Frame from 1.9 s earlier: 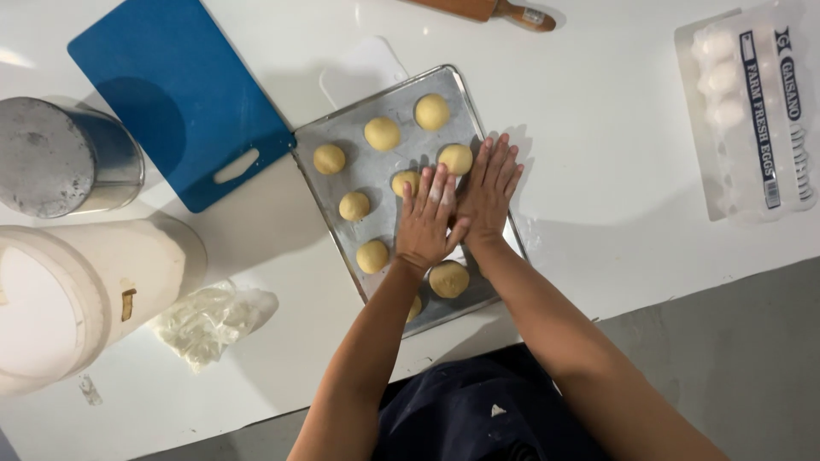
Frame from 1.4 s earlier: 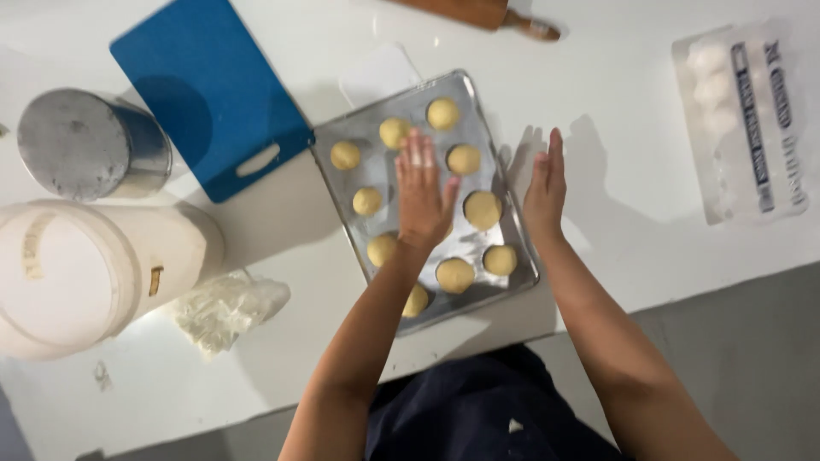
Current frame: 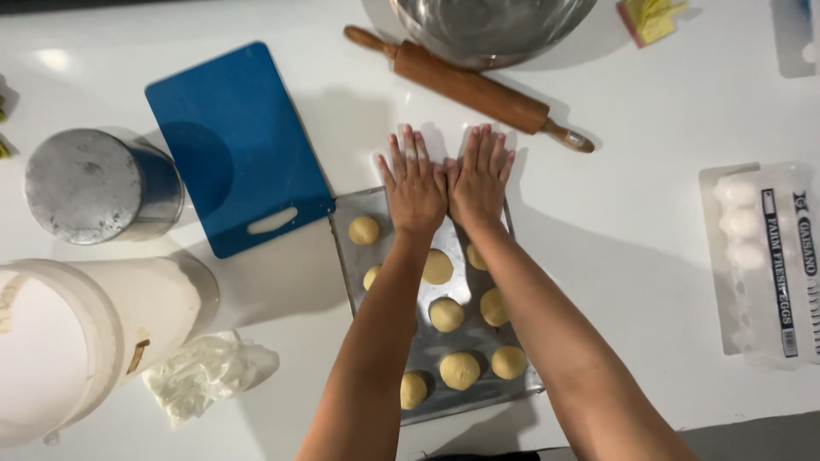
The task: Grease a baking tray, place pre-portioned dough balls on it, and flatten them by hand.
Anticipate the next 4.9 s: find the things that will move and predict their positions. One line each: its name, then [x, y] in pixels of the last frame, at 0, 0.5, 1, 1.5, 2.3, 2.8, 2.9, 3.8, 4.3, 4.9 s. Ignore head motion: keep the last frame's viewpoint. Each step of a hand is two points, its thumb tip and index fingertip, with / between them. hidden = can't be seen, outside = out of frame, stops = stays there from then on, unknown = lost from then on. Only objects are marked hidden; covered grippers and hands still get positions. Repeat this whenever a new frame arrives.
left hand: [438, 167]/[412, 134] [440, 164]/[409, 133] [398, 174]/[367, 142] [401, 181]/[370, 149] [441, 175]/[419, 141] [462, 226]/[440, 190] [461, 239]/[440, 204] [427, 243]/[396, 205] [414, 232]/[386, 198] [422, 237]/[385, 204]
right hand: [451, 160]/[480, 131] [453, 152]/[489, 120] [522, 156]/[517, 139] [494, 150]/[499, 130] [445, 163]/[468, 126] [479, 206]/[503, 172] [473, 219]/[501, 187] [574, 233]/[595, 210] [559, 242]/[582, 218] [472, 217]/[496, 179]

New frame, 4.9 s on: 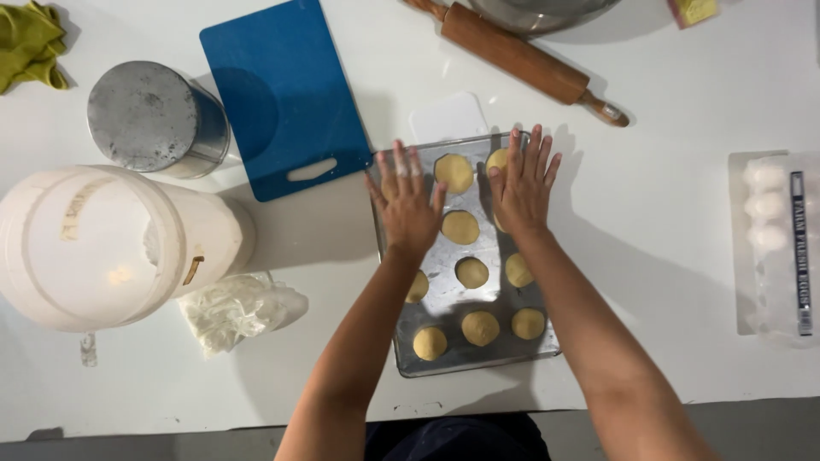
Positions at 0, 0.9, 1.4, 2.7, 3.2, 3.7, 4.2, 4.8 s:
left hand: [443, 182]/[409, 148] [465, 200]/[434, 158] [445, 252]/[429, 218] [503, 251]/[481, 209] [479, 140]/[461, 102] [484, 138]/[460, 98] [474, 178]/[452, 144] [417, 160]/[389, 127]
right hand: [494, 166]/[519, 130] [543, 168]/[570, 135] [449, 240]/[463, 205] [496, 226]/[539, 195] [497, 163]/[528, 136] [498, 161]/[540, 134] [467, 114]/[486, 77] [512, 168]/[528, 144]

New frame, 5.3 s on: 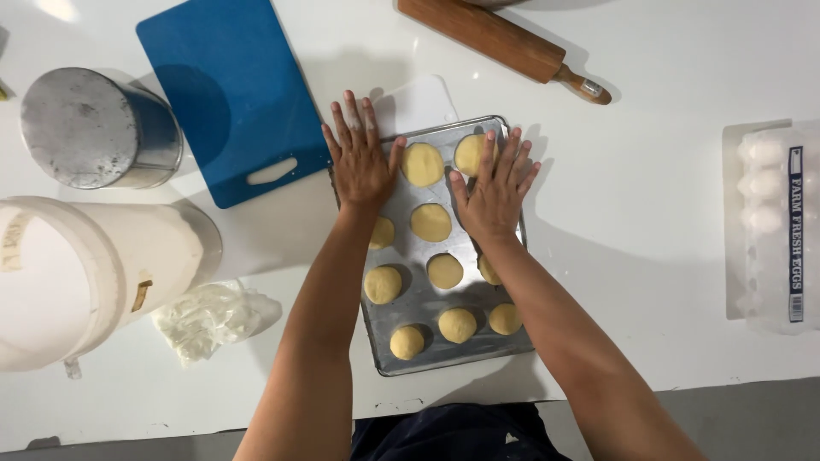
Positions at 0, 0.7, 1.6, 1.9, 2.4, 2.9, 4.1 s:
left hand: [401, 138]/[362, 99] [389, 187]/[353, 156] [330, 249]/[313, 218] [347, 266]/[335, 231] [410, 287]/[393, 240] [415, 246]/[395, 207] [480, 263]/[473, 223]
right hand: [452, 173]/[492, 132] [401, 173]/[420, 133] [351, 279]/[353, 234] [357, 283]/[354, 237] [506, 287]/[528, 252] [435, 241]/[454, 204] [485, 220]/[530, 190]

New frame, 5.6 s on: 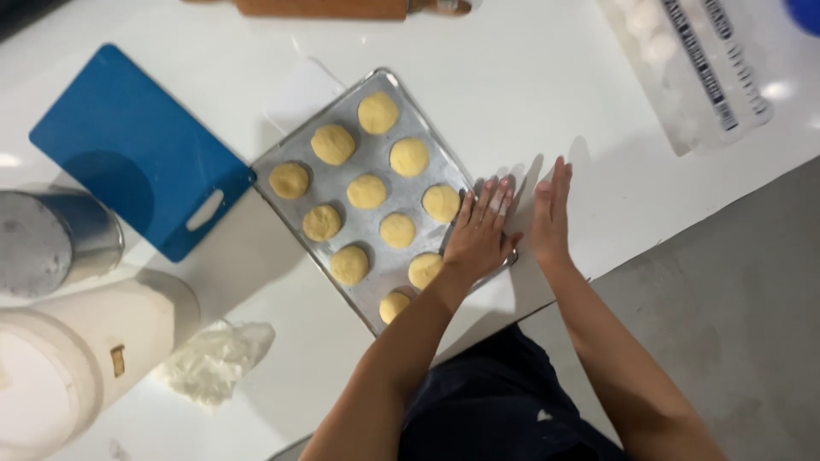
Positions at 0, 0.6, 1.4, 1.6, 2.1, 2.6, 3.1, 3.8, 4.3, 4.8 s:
metal baking tray: [384, 210] [384, 210] [384, 210] [384, 210] [384, 210] [384, 210] [384, 210] [384, 210] [390, 191] [397, 189]
white plastic dough scraper: [304, 95] [304, 95] [304, 95] [304, 95] [304, 95] [304, 95] [304, 95] [304, 95] [298, 75] [295, 72]
left hand: [518, 229]/[506, 184] [469, 244]/[448, 201] [424, 279]/[393, 243] [427, 278]/[394, 242] [364, 239]/[323, 213] [369, 218]/[342, 185] [328, 151]/[292, 122] [276, 193]/[243, 180] [289, 191]/[276, 172] [297, 193]/[274, 171]
right hand: [544, 182]/[561, 159] [538, 173]/[552, 143] [524, 179]/[541, 149] [509, 191]/[526, 157] [399, 245]/[404, 201] [377, 249]/[370, 211] [355, 189]/[365, 144] [316, 146]/[310, 101] [311, 56]/[320, 5] [302, 105]/[304, 52]

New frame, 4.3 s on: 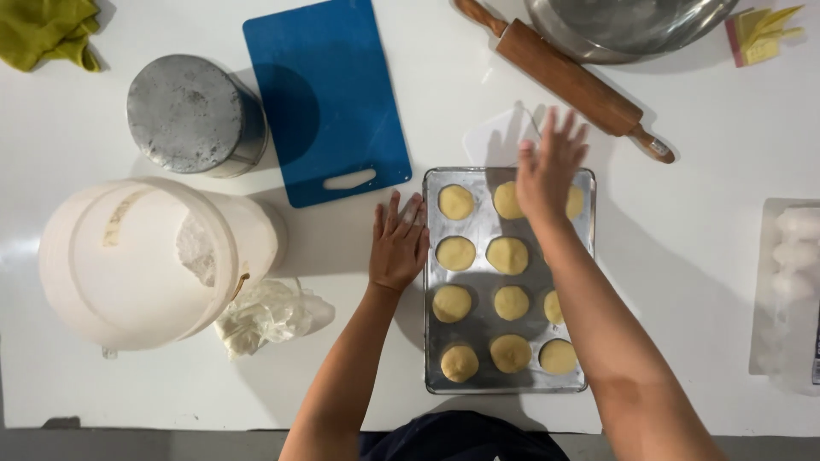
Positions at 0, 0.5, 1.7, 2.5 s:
right hand: [530, 137]/[567, 102] [479, 161]/[513, 120] [411, 165]/[439, 123] [542, 158]/[563, 120]

